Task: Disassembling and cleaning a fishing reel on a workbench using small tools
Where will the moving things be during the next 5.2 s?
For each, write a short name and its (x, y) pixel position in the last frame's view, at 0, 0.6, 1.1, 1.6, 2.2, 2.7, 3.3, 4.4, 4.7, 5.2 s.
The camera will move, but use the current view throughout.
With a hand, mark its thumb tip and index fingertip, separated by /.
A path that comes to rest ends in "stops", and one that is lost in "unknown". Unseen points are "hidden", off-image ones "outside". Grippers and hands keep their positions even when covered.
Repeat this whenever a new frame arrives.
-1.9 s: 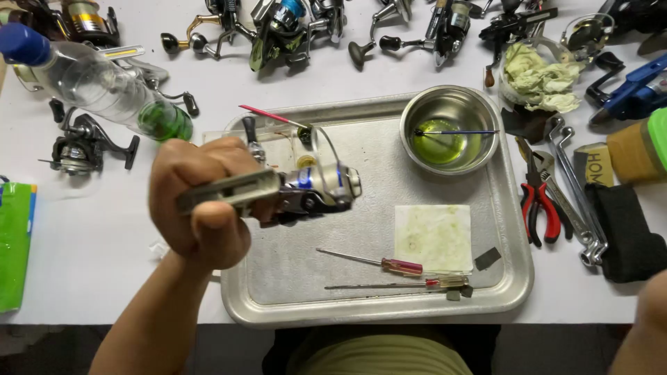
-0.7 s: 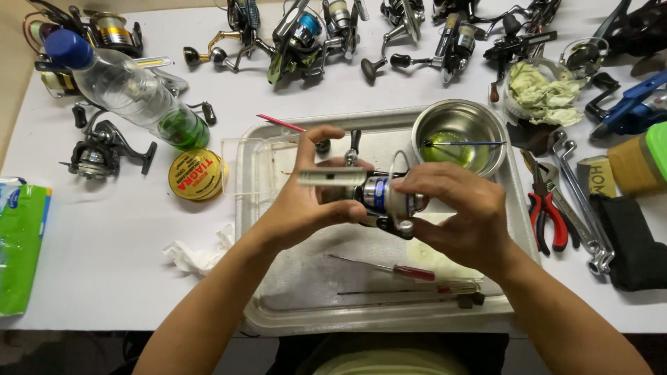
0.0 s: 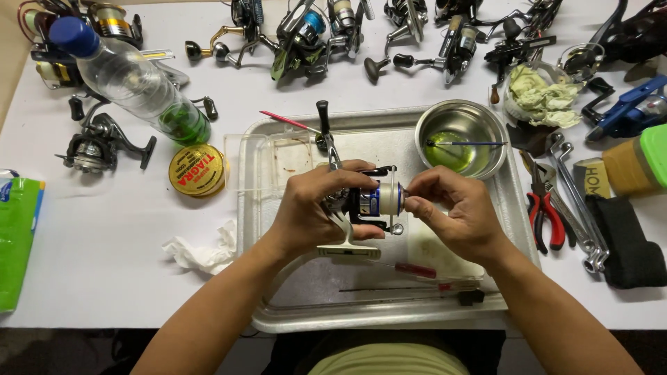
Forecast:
left hand: (383, 233)/(374, 185) (379, 238)/(377, 178) (366, 196)/(357, 208) (368, 189)/(346, 216) (366, 189)/(339, 210) (369, 196)/(358, 191) (373, 204)/(363, 184) (373, 211)/(365, 187) (366, 210)/(360, 187) (360, 200)/(357, 183)
right hand: (407, 199)/(407, 193) (416, 192)/(414, 195) (412, 197)/(407, 200) (404, 202)/(403, 190) (405, 200)/(402, 196) (406, 206)/(407, 194) (408, 200)/(405, 199) (407, 208)/(409, 197) (460, 185)/(459, 175) (515, 188)/(521, 174)

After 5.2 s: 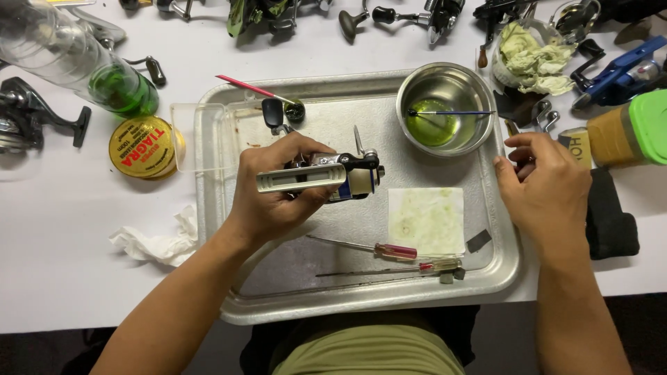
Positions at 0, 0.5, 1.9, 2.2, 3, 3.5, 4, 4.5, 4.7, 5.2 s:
right hand: (500, 160)/(507, 145) (507, 170)/(511, 166) (382, 175)/(378, 162) (380, 181)/(384, 185) (377, 179)/(376, 168) (381, 177)/(378, 182) (392, 172)/(386, 167) (387, 186)/(383, 171) (387, 185)/(383, 172) (383, 180)/(382, 164)

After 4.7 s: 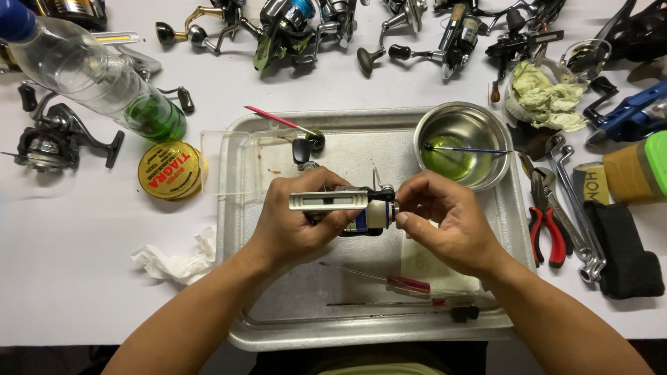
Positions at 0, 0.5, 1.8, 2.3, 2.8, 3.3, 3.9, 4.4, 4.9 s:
right hand: (400, 215)/(396, 202) (397, 211)/(395, 194) (402, 200)/(404, 189) (395, 215)/(398, 199) (401, 201)/(397, 202) (399, 216)/(403, 215) (395, 215)/(397, 205) (398, 211)/(395, 198) (401, 204)/(397, 197)

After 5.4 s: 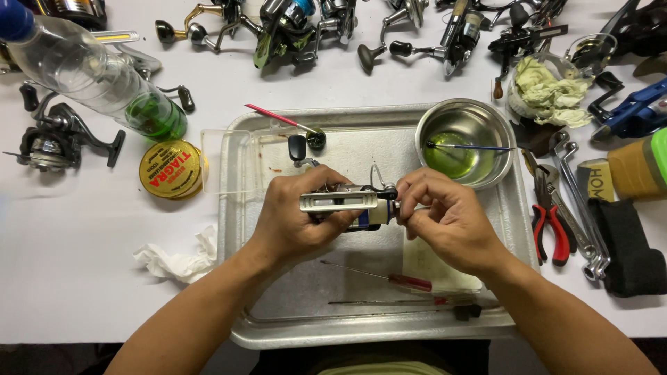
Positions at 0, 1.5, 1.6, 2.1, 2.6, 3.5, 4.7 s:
right hand: (401, 213)/(404, 212) (391, 220)/(395, 203) (389, 220)/(393, 201) (392, 221)/(395, 194) (529, 196)/(483, 120) (566, 170)/(491, 110) (470, 168)/(466, 198)

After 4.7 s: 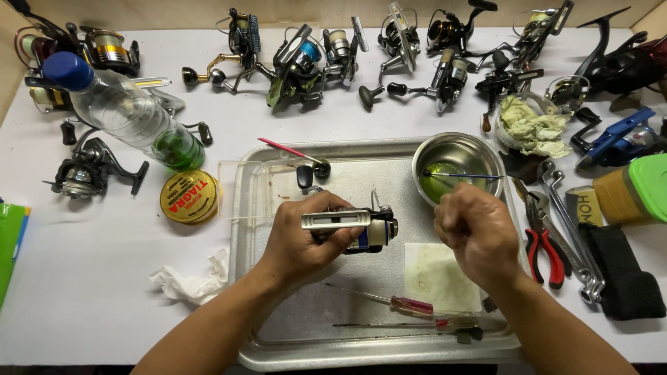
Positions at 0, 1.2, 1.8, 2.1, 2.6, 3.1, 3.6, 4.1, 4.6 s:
small silver drag knob: (394, 228) (395, 233) (397, 239) (396, 239) (395, 238) (393, 235) (396, 237) stops
left hand: (360, 226)/(351, 214) (364, 231)/(355, 217) (364, 233)/(354, 219) (365, 235)/(355, 219) (365, 233)/(355, 218) (363, 232)/(353, 217) (366, 233)/(356, 218) (364, 240)/(356, 221) (361, 238)/(356, 220)
right hand: (460, 195)/(459, 223) (402, 225)/(398, 225) (402, 241)/(400, 243) (400, 230)/(397, 219) (403, 230)/(399, 221) (394, 242)/(393, 220) (402, 231)/(399, 228) (398, 239)/(399, 229) (397, 245)/(409, 247)

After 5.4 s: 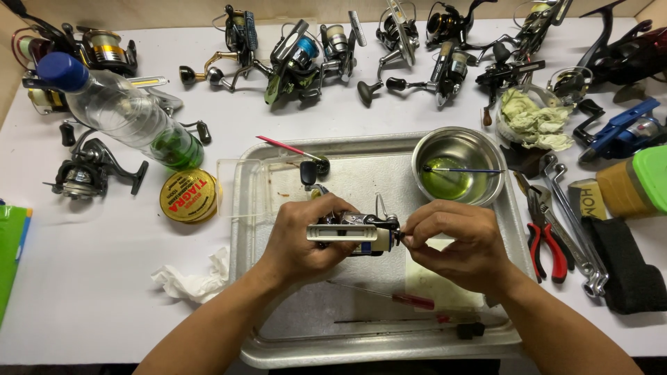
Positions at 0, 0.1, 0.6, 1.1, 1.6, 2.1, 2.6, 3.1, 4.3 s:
silver and black spinning reel: (349, 230) (350, 230) (350, 230) (287, 190) (279, 187) (282, 187) (312, 202) (336, 217) (310, 189)
small silver drag knob: (399, 237) (399, 237) (400, 235) (443, 190) (393, 168) (378, 170) stops
silver and blue spool with line: (379, 242) (379, 241) (378, 240) (312, 171) (295, 163) (298, 164) (341, 194) (367, 223) (416, 207)
left hand: (363, 232)/(356, 216) (362, 231)/(355, 216) (362, 232)/(356, 216) (277, 178)/(288, 179) (256, 179)/(271, 171) (262, 182)/(276, 171) (309, 199)/(316, 185) (353, 219)/(349, 197) (302, 191)/(308, 174)
right hand: (404, 235)/(414, 249) (405, 235)/(414, 248) (403, 236)/(414, 248) (452, 197)/(469, 198) (400, 172)/(393, 158) (389, 171)/(377, 162) (370, 235)/(370, 166) (363, 238)/(369, 197) (411, 211)/(420, 183)

